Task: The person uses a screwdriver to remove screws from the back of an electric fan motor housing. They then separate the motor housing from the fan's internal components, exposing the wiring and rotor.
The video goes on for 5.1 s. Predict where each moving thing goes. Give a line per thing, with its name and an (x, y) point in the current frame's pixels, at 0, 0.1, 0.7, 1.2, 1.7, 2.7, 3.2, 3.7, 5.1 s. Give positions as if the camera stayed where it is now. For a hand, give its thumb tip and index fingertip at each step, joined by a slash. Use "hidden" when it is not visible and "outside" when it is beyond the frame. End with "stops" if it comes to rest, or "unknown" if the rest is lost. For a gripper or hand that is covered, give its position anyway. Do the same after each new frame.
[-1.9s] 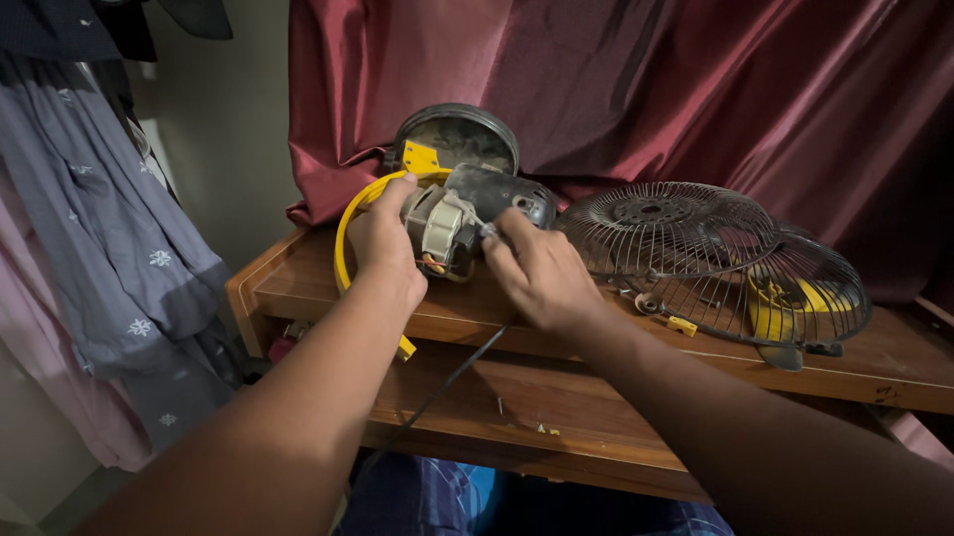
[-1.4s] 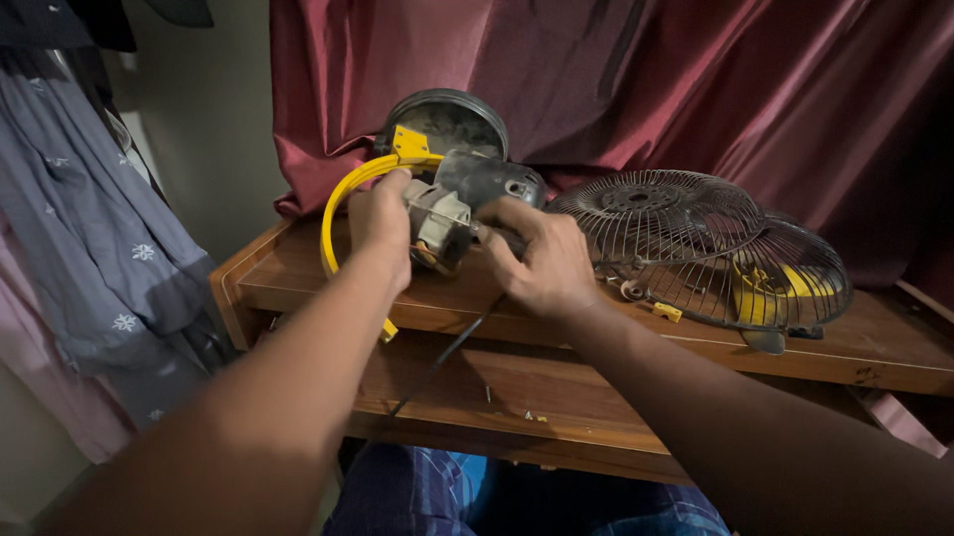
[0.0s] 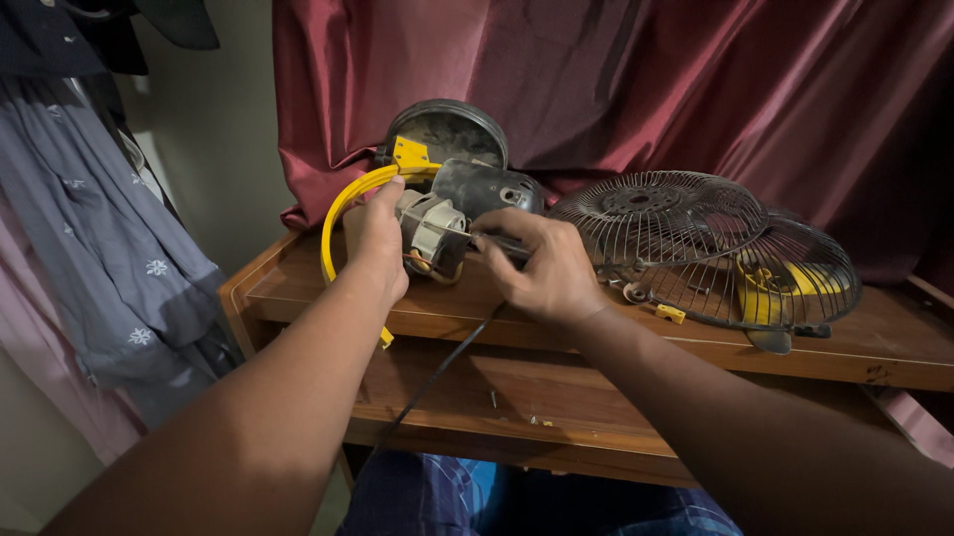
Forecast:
right hand: (483, 244)/(478, 226) (483, 246)/(474, 226) (473, 245)/(477, 227) (484, 247)/(483, 242) (480, 251)/(487, 243) (479, 243)/(485, 252) (485, 250)/(485, 232) (480, 243)/(476, 237) (486, 251)/(495, 240)

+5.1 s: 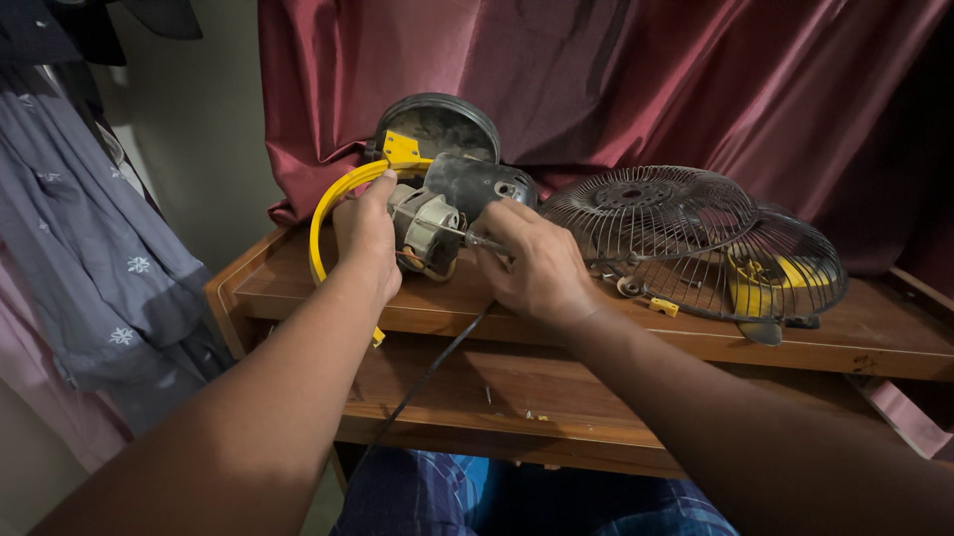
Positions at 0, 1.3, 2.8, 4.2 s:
right hand: (475, 245)/(484, 234) (470, 232)/(485, 261) (469, 258)/(467, 233) (474, 236)/(477, 265)

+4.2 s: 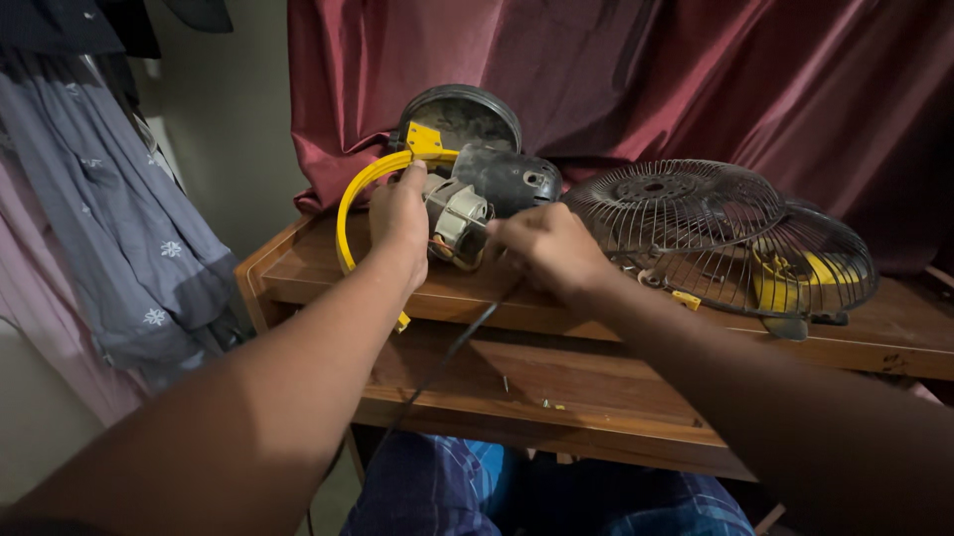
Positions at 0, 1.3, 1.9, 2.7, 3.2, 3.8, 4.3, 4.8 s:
black-handled screwdriver: (486, 225) (493, 230) (478, 244) (495, 189) (500, 204) (510, 212) (514, 207) (499, 204)
left hand: (416, 159)/(428, 176) (393, 175)/(405, 178) (399, 166)/(415, 177) (433, 153)/(437, 160) (420, 157)/(422, 168) (440, 176)/(432, 163) (440, 176)/(435, 171) (420, 160)/(405, 179)
right hand: (497, 227)/(498, 255) (492, 242)/(500, 238) (437, 286)/(485, 191) (482, 191)/(478, 223) (495, 208)/(502, 206) (482, 224)/(485, 206) (483, 226)/(499, 228) (507, 215)/(505, 198)

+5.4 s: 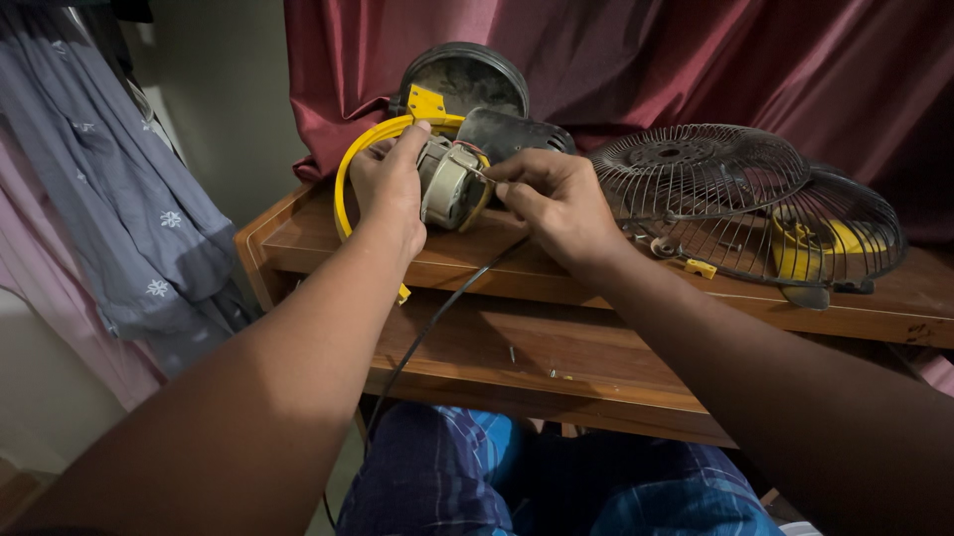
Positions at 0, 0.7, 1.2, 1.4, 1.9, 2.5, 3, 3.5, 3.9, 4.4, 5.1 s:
left hand: (421, 124)/(411, 144) (427, 125)/(407, 144) (429, 121)/(405, 139) (429, 124)/(406, 142) (436, 125)/(406, 138) (436, 123)/(410, 138) (433, 124)/(407, 142) (436, 121)/(418, 133) (439, 123)/(413, 140) (447, 132)/(420, 140) (441, 140)/(418, 138)
right hand: (505, 188)/(486, 178) (505, 187)/(490, 181) (499, 182)/(484, 176) (501, 194)/(490, 171) (501, 189)/(483, 174) (505, 187)/(480, 166) (511, 176)/(506, 213) (499, 183)/(500, 216) (499, 189)/(523, 213) stops

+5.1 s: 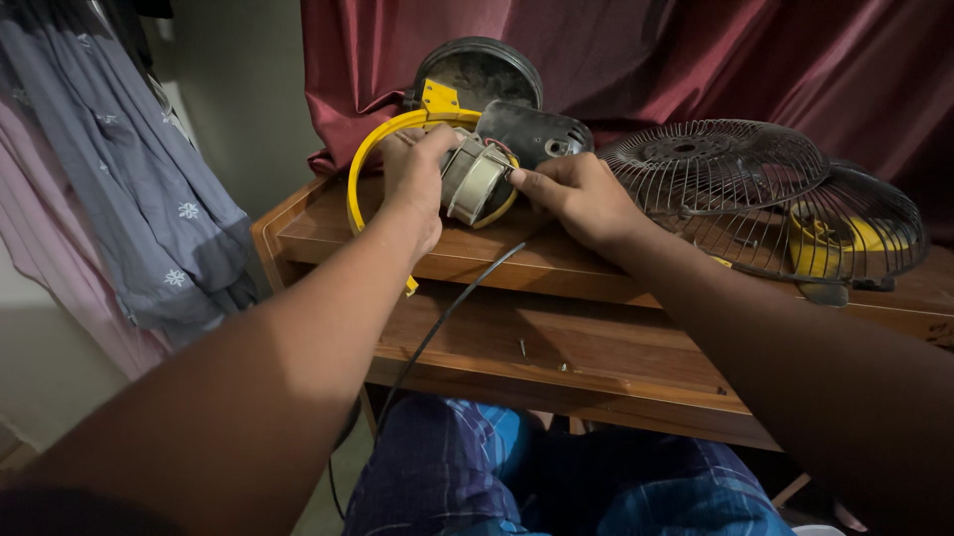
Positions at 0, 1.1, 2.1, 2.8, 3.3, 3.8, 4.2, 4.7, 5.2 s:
beige metal fan motor: (475, 180) (463, 162) (476, 176) (492, 186) (480, 188) (481, 192) (500, 194) (534, 180) (520, 158)
black-handled screwdriver: (508, 171) (539, 128) (549, 140) (574, 148) (597, 154) (557, 166) (577, 154) (628, 152) (624, 151)
black plastic motor housing: (535, 136) (535, 136) (535, 136) (535, 136) (535, 136) (535, 136) (535, 136) (535, 136) (575, 163)
left hand: (456, 133)/(434, 132) (401, 118)/(413, 118) (392, 125)/(454, 121) (410, 127)/(460, 122) (430, 144)/(435, 142) (444, 145)/(450, 141) (450, 127)/(467, 129) (530, 179)/(498, 143) (495, 139)/(482, 130)
right hand: (515, 175)/(537, 214) (473, 204)/(541, 151) (493, 222)/(536, 155) (524, 219)/(540, 160) (583, 162)/(579, 182) (536, 173)/(539, 171) (513, 238)/(549, 160) (582, 144)/(584, 162) (561, 173)/(578, 161)

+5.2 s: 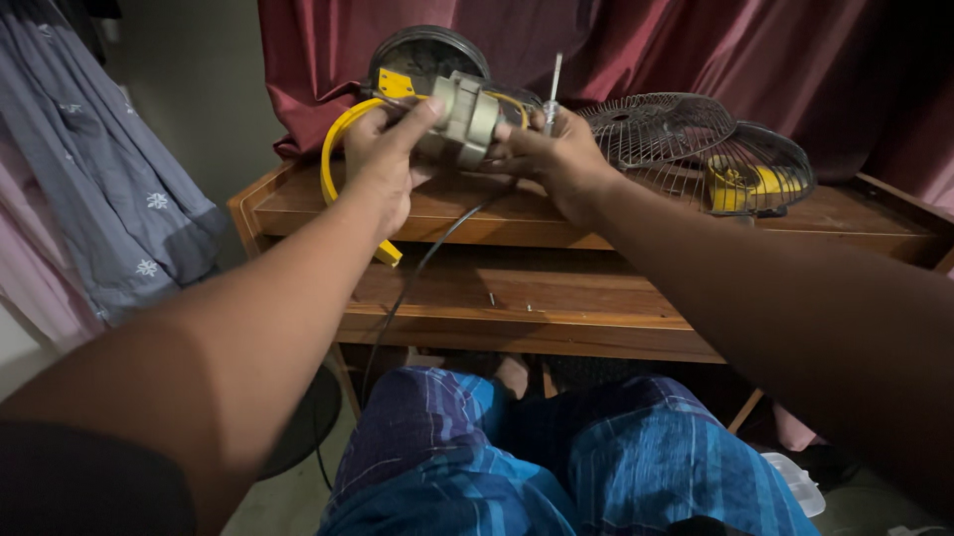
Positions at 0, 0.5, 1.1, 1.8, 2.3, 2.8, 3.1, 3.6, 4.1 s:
beige metal fan motor: (462, 122) (443, 129) (401, 131) (389, 126) (404, 133) (423, 143) (417, 138) (417, 140) (408, 138)
black-handled screwdriver: (550, 110) (549, 110) (549, 101) (546, 92) (521, 109) (539, 128) (548, 181) (569, 188) (518, 151)
black plastic motor housing: (511, 127) (495, 131) (479, 134) (476, 121) (478, 133) stops
left hand: (436, 103)/(426, 101) (437, 110)/(412, 101) (368, 85)/(380, 98) (346, 85)/(370, 88) (369, 90)/(393, 96) (400, 94)/(409, 105) (394, 93)/(404, 103) (394, 90)/(405, 98) (378, 92)/(391, 100)
right hand: (498, 133)/(513, 123) (508, 138)/(529, 120) (504, 112)/(531, 121) (484, 155)/(533, 107) (474, 173)/(526, 124) (524, 146)/(527, 155) (564, 180)/(552, 166) (585, 202)/(567, 188) (494, 157)/(530, 108)

